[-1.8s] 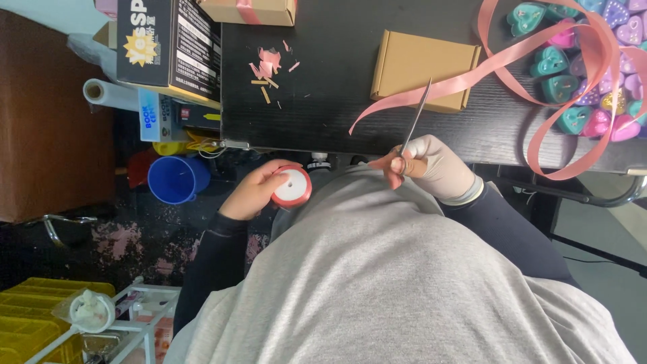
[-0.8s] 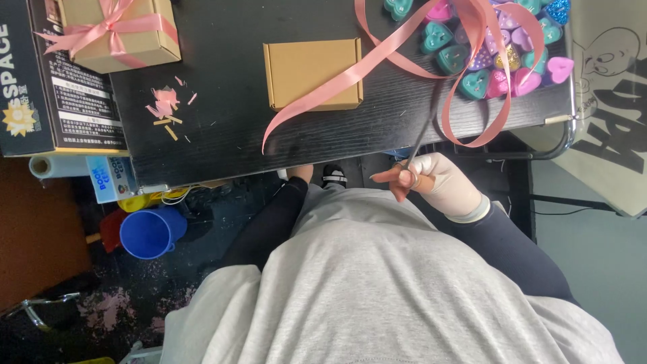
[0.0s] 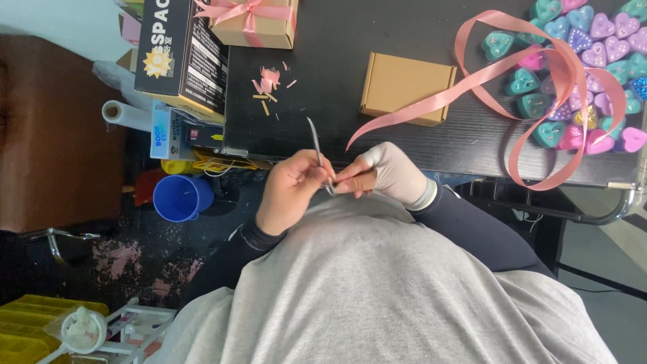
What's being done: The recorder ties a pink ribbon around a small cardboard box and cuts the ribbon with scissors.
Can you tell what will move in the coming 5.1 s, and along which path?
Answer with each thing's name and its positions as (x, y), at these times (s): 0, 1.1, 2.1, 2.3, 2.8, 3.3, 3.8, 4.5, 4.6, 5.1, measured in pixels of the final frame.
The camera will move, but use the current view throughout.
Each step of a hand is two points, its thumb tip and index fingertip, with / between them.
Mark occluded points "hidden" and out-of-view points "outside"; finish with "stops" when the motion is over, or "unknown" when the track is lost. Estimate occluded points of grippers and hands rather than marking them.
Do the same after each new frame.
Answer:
small metal scissors: (320, 160) (266, 103) stops
small brown cardboard box: (408, 89) (408, 89) (408, 89) (408, 89) (408, 89) (440, 61) (376, 148) (384, 111) (381, 110) (378, 108)
long pink satin ribbon: (495, 71) (488, 93) (483, 86) (491, 94) (398, 141) (408, 148) (503, 104) (504, 98) (504, 94) (512, 79)
left hand: (327, 172)/(332, 172) (397, 162)/(381, 107) (366, 171)/(361, 167) (361, 187)/(352, 173) (361, 148)/(328, 162) (358, 137)/(333, 140) (342, 106)/(315, 113) (336, 113)/(311, 134) (335, 112)/(310, 133) (326, 109)/(320, 130)
right hand: (341, 194)/(338, 189) (421, 130)/(427, 132) (382, 169)/(394, 169) (390, 198)/(404, 139) (406, 122)/(416, 44) (421, 127)/(462, 29) (381, 188)/(376, 104) (359, 117)/(433, 36) (361, 104)/(431, 33) (419, 122)/(442, 97)

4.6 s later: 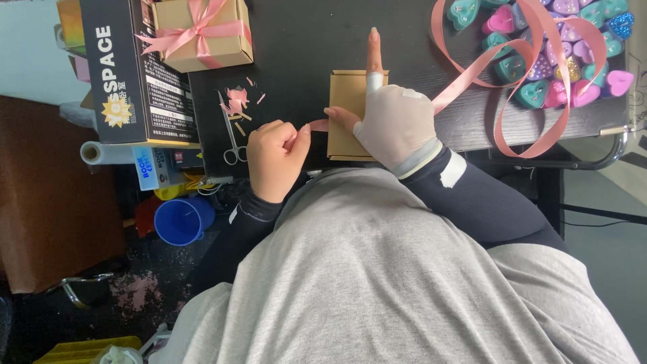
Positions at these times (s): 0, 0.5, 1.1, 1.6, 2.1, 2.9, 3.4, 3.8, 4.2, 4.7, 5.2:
long pink satin ribbon: (470, 78) (476, 60) (467, 71) (454, 63) (452, 67) (447, 66) (467, 52) (472, 57) (473, 45) (451, 49) (442, 52)
left hand: (308, 125)/(287, 151) (299, 124)/(298, 144) (299, 121)/(299, 139) (273, 131)/(262, 155) (215, 141)/(223, 157) (206, 160)/(248, 144) (353, 160)/(325, 91) (373, 171)/(365, 103) stops
right hand: (333, 112)/(386, 31) (394, 118)/(411, 90) (370, 166)/(354, 78) (369, 175)/(352, 94) (377, 172)/(347, 92) (382, 167)/(354, 86) (387, 188)/(373, 85) (478, 77)/(496, 46) (521, 56)/(530, 34) (454, 63)/(463, 46) (465, 55)/(466, 42)

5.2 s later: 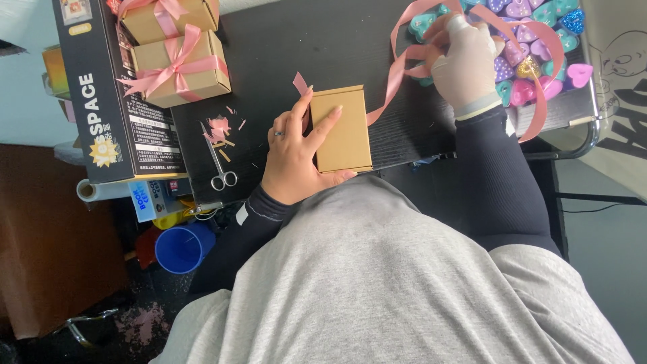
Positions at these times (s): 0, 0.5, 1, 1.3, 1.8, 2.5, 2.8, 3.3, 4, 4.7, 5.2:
small brown cardboard box: (341, 129) (341, 129) (340, 127) (339, 126) (338, 127) (340, 144) (336, 143) (339, 129) (343, 126) (342, 140) (342, 150)
long pink satin ribbon: (409, 54) (385, 86) (374, 72) (372, 75) (425, 61) (269, 112) (262, 121) (280, 117) (288, 108) (283, 97) (398, 82)
left hand: (356, 175)/(340, 112) (356, 174)/(340, 110) (354, 173)/(338, 108) (355, 172)/(337, 108) (353, 173)/(337, 110) (351, 174)/(315, 113) (349, 175)/(311, 121) (352, 175)/(318, 104) (340, 176)/(314, 112) (383, 108)/(407, 100) (383, 80)/(391, 60)
right hand: (431, 54)/(430, 41) (393, 99)/(391, 82) (416, 76)/(417, 56) (369, 117)/(385, 97) (428, 74)/(445, 59) (255, 102)/(254, 98) (249, 113)/(241, 107) (327, 80)/(329, 65) (352, 148)/(342, 112) (343, 150)/(342, 114) (373, 104)/(359, 81)

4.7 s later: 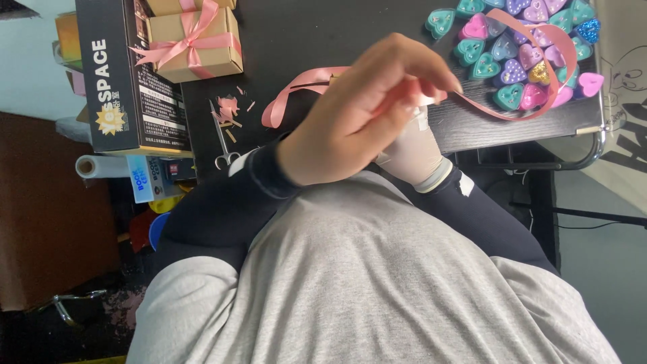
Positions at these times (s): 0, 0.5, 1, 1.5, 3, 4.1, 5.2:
small brown cardboard box: (357, 131) (356, 141) (361, 118) (361, 118) (362, 110) (368, 107) (378, 125)
long pink satin ribbon: (303, 81) (421, 76) (370, 110) (367, 109) (369, 105) (367, 108) (381, 126)
left hand: (411, 97)/(439, 90) (409, 71)/(420, 51) (365, 130)/(334, 116) (341, 123)/(323, 125) (352, 162)/(334, 168) (359, 172)/(343, 169) (343, 160)/(324, 168)
right hand: (356, 142)/(358, 106) (392, 98)/(379, 73) (388, 107)/(384, 85) (400, 84)/(400, 69) (382, 55)/(379, 41) (376, 39)/(383, 31) (423, 73)/(415, 65)

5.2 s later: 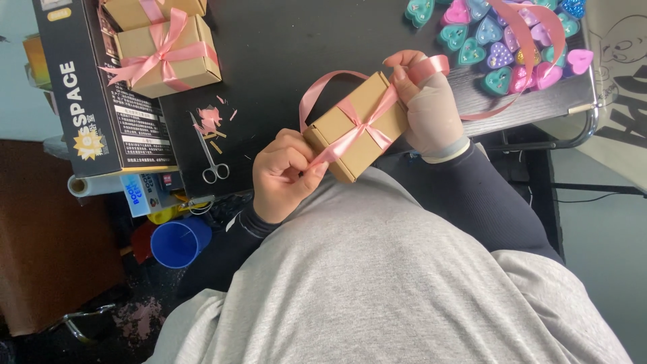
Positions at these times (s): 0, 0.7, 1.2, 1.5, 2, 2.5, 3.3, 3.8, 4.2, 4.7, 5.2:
small brown cardboard box: (358, 126) (360, 122) (357, 138) (351, 139) (351, 136) (381, 137) (361, 197) (354, 194) (356, 196) (356, 187) (339, 182)
long pink satin ribbon: (362, 126) (363, 129) (362, 142) (357, 143) (357, 140) (395, 135) (358, 157) (354, 154) (352, 149) (356, 145) (364, 133)
left hand: (325, 165)/(307, 175) (307, 159)/(296, 171) (318, 185)/(309, 196) (323, 190)/(313, 199) (319, 198)/(310, 204) (330, 179)/(320, 176) (348, 85)/(334, 92) (332, 93)/(351, 74) (335, 103)/(339, 52) (365, 170)/(307, 93) (346, 175)/(343, 101)
right hand: (399, 69)/(391, 61) (411, 51)/(398, 48) (385, 66)/(376, 68) (377, 64)/(367, 67) (379, 60)/(369, 62) (403, 54)/(395, 52) (336, 120)/(326, 111) (335, 124)/(337, 97) (333, 125)/(337, 97) (341, 115)/(339, 94) (396, 48)/(389, 31)

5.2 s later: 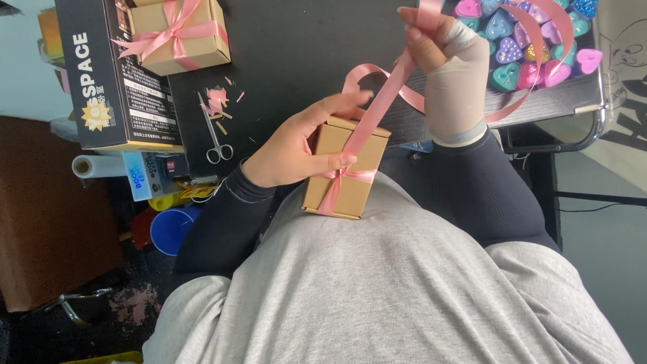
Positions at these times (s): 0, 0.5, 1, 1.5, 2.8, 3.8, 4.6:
small brown cardboard box: (346, 168) (328, 166) (329, 169) (327, 168) (320, 96) (312, 116) (323, 113)
long pink satin ribbon: (372, 121) (374, 113) (370, 138) (358, 101) (332, 116) (322, 131) (330, 84)
left hand: (352, 163)/(353, 86) (334, 154)/(354, 119) (339, 170)/(359, 120) (341, 170)/(333, 86) (302, 93)/(296, 71) (305, 115)/(244, 89) (308, 111)/(280, 81)
right hand: (409, 36)/(402, 18) (431, 55)/(446, 22) (356, 101)/(331, 80) (410, 56)/(410, 35) (379, 179)/(397, 147) outside/(482, 2) (372, 90)/(390, 80)

